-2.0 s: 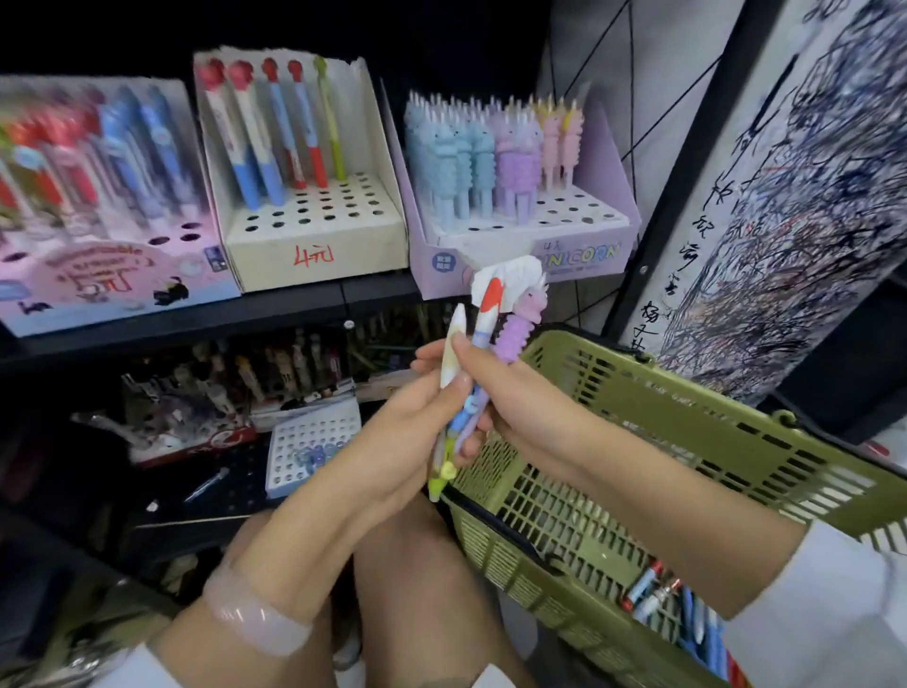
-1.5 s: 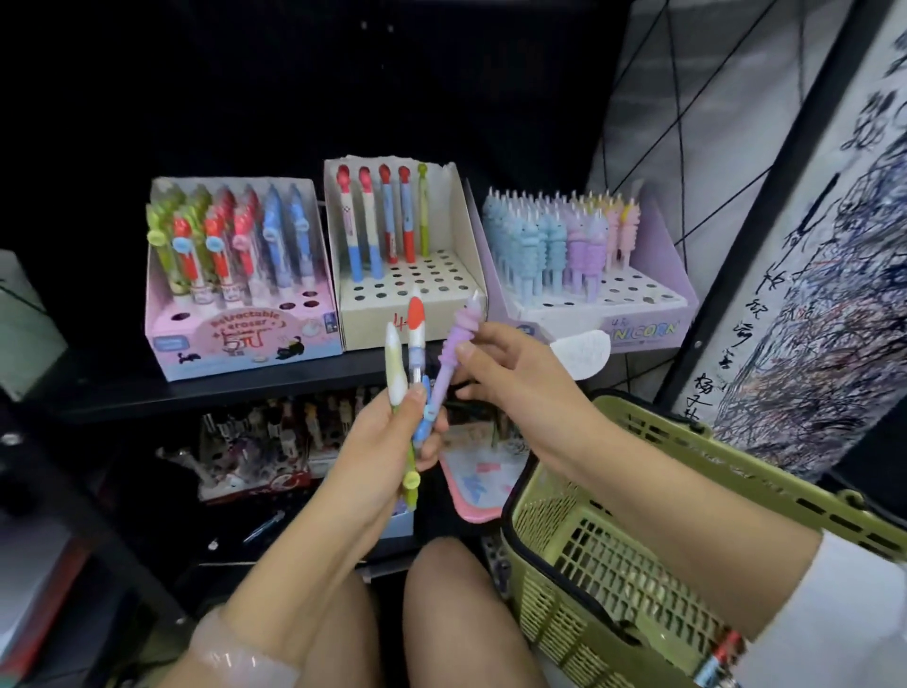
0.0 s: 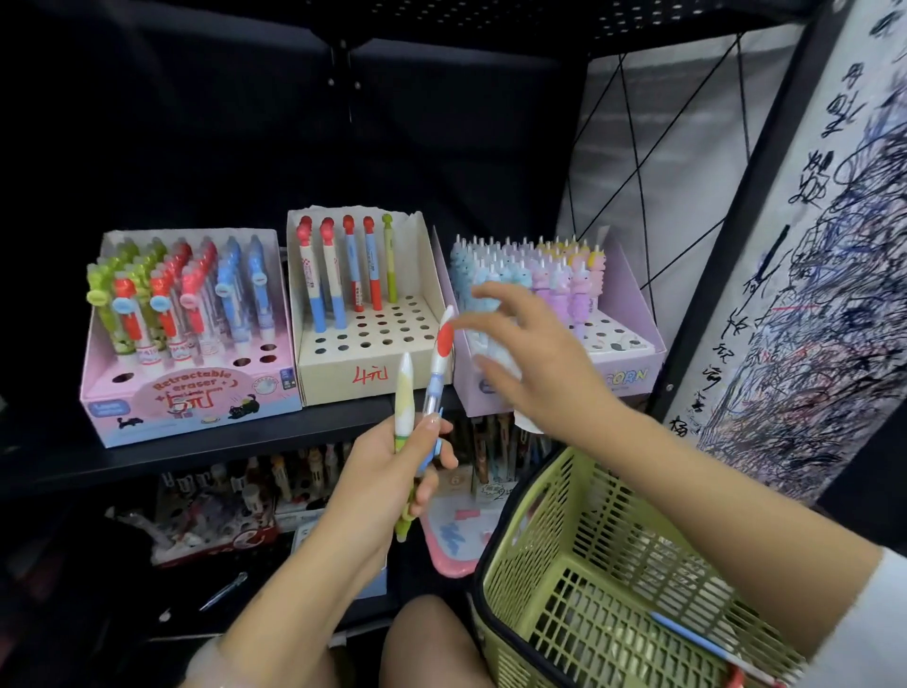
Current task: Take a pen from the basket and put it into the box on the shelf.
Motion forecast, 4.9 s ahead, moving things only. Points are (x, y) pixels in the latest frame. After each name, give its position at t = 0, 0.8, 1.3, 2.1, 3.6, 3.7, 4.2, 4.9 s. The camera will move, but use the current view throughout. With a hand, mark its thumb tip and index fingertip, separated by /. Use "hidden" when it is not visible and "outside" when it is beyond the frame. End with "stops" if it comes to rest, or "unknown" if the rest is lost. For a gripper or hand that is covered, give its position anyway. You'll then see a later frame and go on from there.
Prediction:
blue eraser pen with red tip: (435, 386) (350, 351) (269, 265) (260, 301) stops
green and white eraser pen: (404, 443) (300, 427) (202, 430) (167, 387) (105, 321) stops
left hand: (434, 413)/(450, 430) (336, 415)/(346, 424) (185, 396)/(213, 403) (173, 378)/(164, 359) (110, 429)/(81, 375) (106, 433)/(78, 378) (463, 519)/(485, 509) (643, 651)/(643, 637)
right hand: (477, 352)/(456, 318) (356, 320)/(339, 332) (281, 222)/(280, 222) (251, 377)/(242, 401) (73, 303)/(101, 270) (80, 297)/(95, 254) (503, 503)/(484, 496) outside

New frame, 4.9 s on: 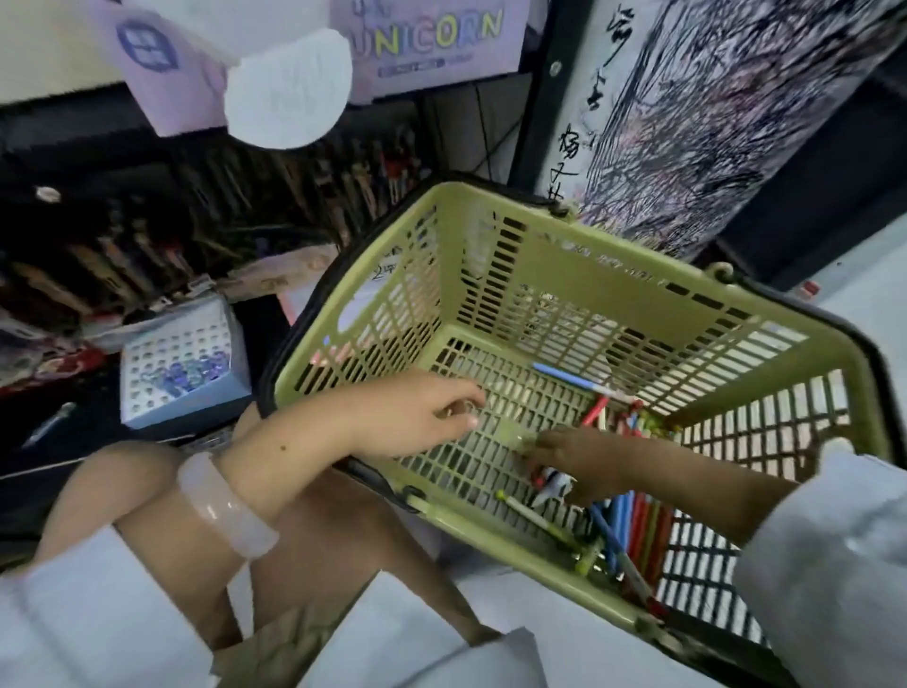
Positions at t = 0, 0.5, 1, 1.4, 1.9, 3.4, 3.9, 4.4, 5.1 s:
green pen with ball top: hidden hidden hidden hidden (408, 366) outside outside outside hidden
left hand: (485, 417)/(496, 399) (480, 422)/(490, 408) (479, 417)/(492, 403) (480, 412)/(494, 398) (448, 313)/(444, 297) outside outside outside unknown
right hand: (562, 491)/(518, 455) (564, 435)/(537, 427) (620, 479)/(577, 465) (593, 447)/(576, 440) (387, 321)/(368, 324) outside unknown

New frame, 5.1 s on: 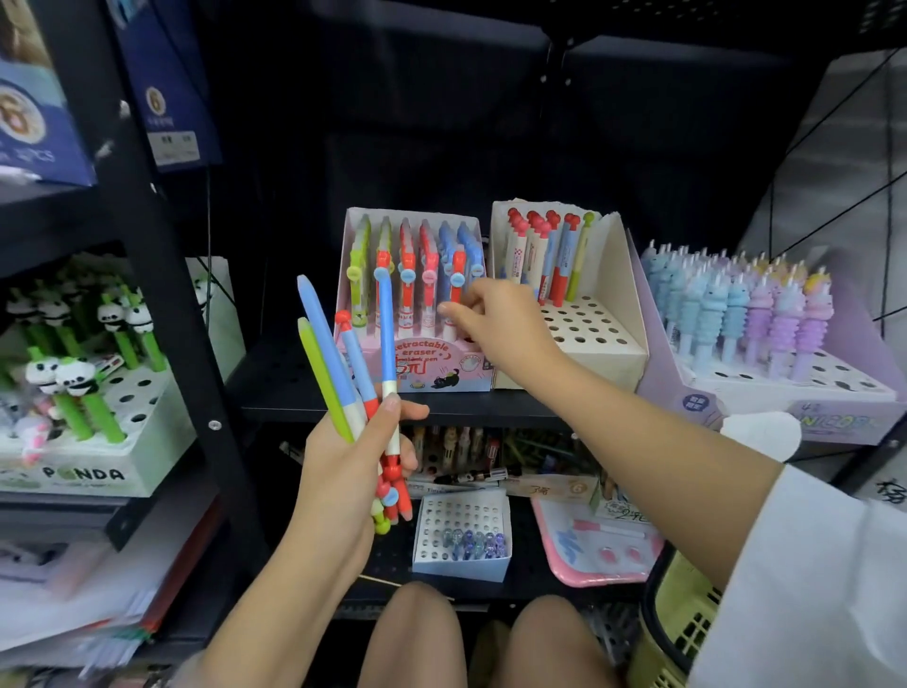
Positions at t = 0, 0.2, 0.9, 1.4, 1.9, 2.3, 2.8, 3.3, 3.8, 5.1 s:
blue and white pen with red top: (388, 372) (397, 381) (540, 337) (619, 243) (556, 263) (547, 264) stops
red and light blue pen: (364, 383) (370, 386) (444, 397) (459, 394) (471, 402) (467, 408) (462, 397) (589, 247) (558, 260) (575, 259)
red and white eraser pen: (390, 485) (389, 490) (438, 489) (454, 475) (452, 415) (448, 417) (439, 420) (461, 398) (461, 390) (481, 363)
blue and white pen with pink top: (340, 380) (341, 380) (422, 378) (434, 372) (433, 374) (429, 379) (418, 382) (441, 359) (442, 349) (419, 367)
green pen with ball top: (342, 423) (342, 423) (415, 414) (430, 409) (430, 412) (421, 414) (412, 418) (436, 403) (439, 391) (410, 406)
left hand: (395, 393)/(421, 411) (396, 393)/(429, 420) (465, 390)/(485, 416) (470, 381)/(472, 392) (477, 389)/(485, 409) (471, 389)/(478, 390) (459, 391)/(469, 390) (471, 371)/(492, 394) (470, 359)/(502, 384) (444, 386)/(472, 392)
right hand: (437, 299)/(453, 307) (441, 326)/(420, 291) (487, 341)/(474, 360) (596, 232)/(592, 244) (529, 260)/(534, 273) (521, 283)/(520, 292) (456, 334)/(461, 351) (602, 217)/(602, 222) (550, 259)/(550, 260) (484, 281)/(482, 301)

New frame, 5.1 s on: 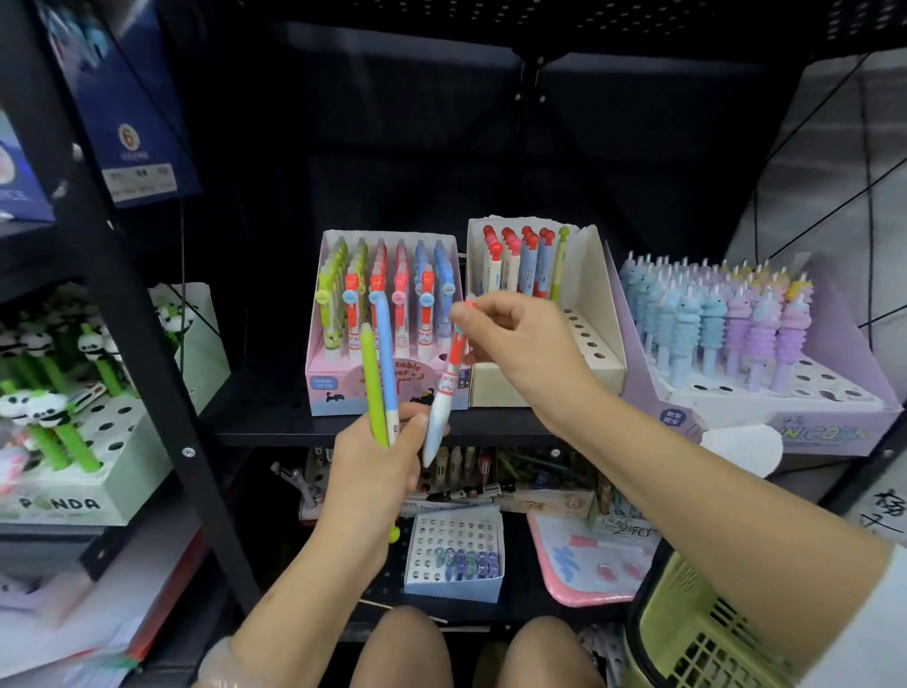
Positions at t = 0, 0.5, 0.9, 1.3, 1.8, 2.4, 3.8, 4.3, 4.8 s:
red and white eraser pen: (446, 386) (456, 312) (449, 314) stops
blue and white pen with pink top: (388, 390) (375, 386) (364, 392) (390, 375) (498, 340) (559, 284) (517, 294) stops
green pen with ball top: (378, 430) (357, 432) (348, 425) (385, 406) (381, 406) (433, 414) (575, 269) (580, 250) (574, 258)
left hand: (414, 409)/(440, 415) (374, 392)/(398, 394) (367, 384)/(392, 371) (409, 366)/(423, 342) (395, 352)/(410, 373) (462, 381)/(477, 392) (481, 379)/(500, 374) (538, 386)/(535, 328) (538, 395)/(534, 334)
right hand: (446, 304)/(446, 323) (449, 263)/(460, 281) (441, 286)/(457, 301) (459, 403)/(448, 417) (561, 329)/(547, 336) (543, 298)/(535, 302) (558, 270)/(552, 282) (579, 245)/(587, 245) (579, 246)/(585, 243)

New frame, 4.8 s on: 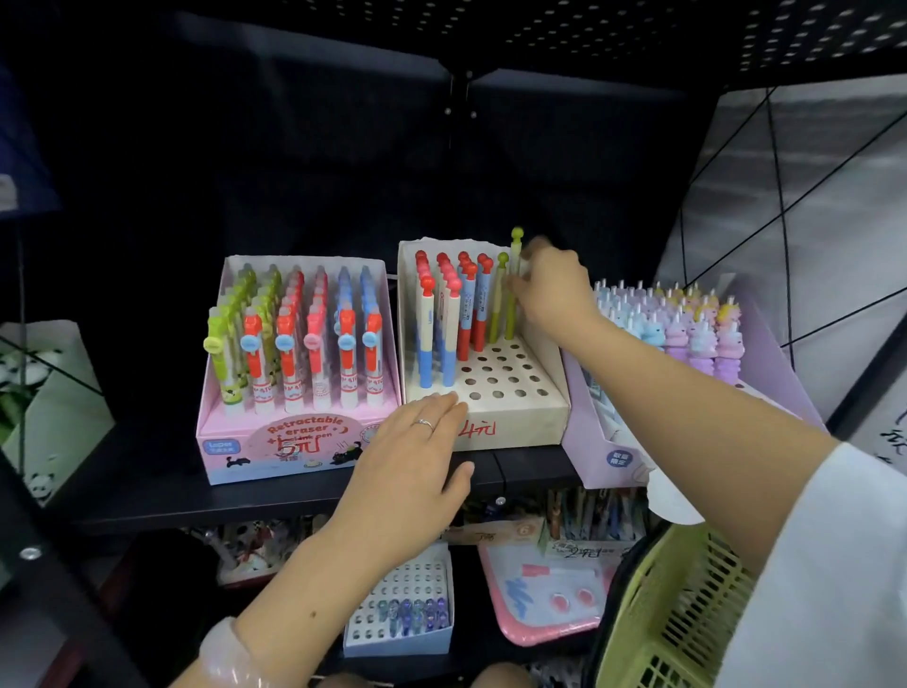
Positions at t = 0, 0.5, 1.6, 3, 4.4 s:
red and light blue pen: hidden hidden hidden outside (645, 633)
blue and white pen with red top: hidden hidden hidden (826, 676) (491, 509)
green pen with ball top: hidden hidden hidden outside (485, 563)
green pen with ball top: hidden hidden hidden outside (502, 560)
left hand: (478, 443)/(472, 373) (482, 449)/(474, 376) outside outside (529, 546)/(531, 589)
right hand: (517, 271)/(524, 267) (535, 279)/(517, 241) outside (792, 679)/outside (606, 504)/(591, 488)

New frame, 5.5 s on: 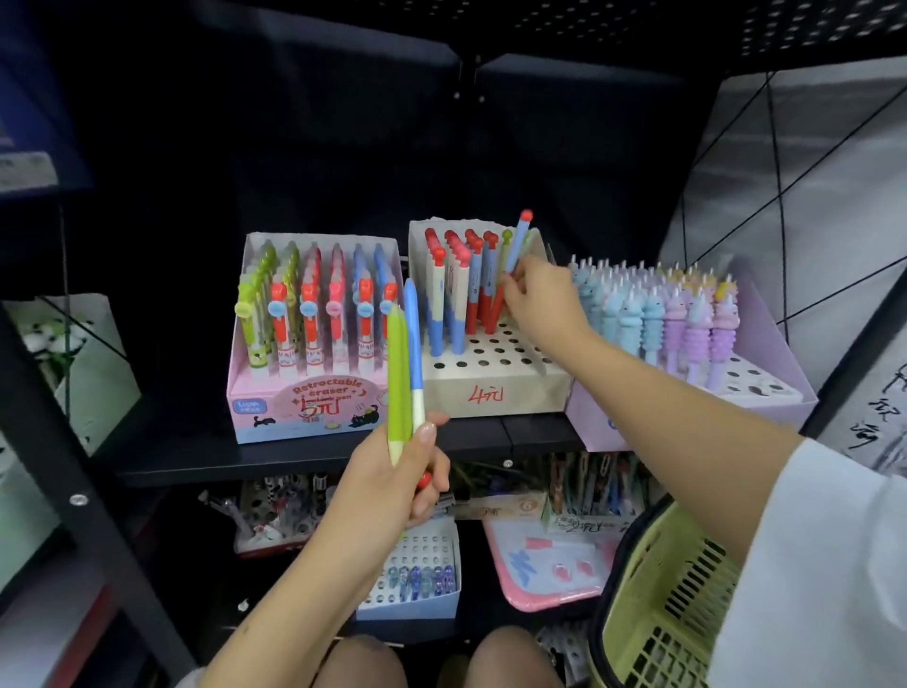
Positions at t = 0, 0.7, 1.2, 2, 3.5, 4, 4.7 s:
blue and white pen with red top: (417, 383) (461, 348) (453, 297) (443, 309) stops
green pen with ball top: (395, 411) (387, 419) (374, 429) (386, 430) (513, 278) stops
green pen with ball top: (405, 411) (398, 419) (395, 422) (409, 422) (406, 402) (427, 401) (526, 259)
left hand: (432, 422)/(448, 411) (422, 417)/(443, 409) (397, 422)/(423, 435) (406, 426)/(439, 419) (406, 401)/(427, 363) (426, 394)/(467, 379) (454, 423)/(458, 362)
right hand: (506, 269)/(505, 279) (469, 340)/(462, 330) (435, 322)/(446, 337) (501, 293)/(505, 301) (515, 313)/(513, 312) (448, 391)/(421, 366) (528, 289)/(527, 293)

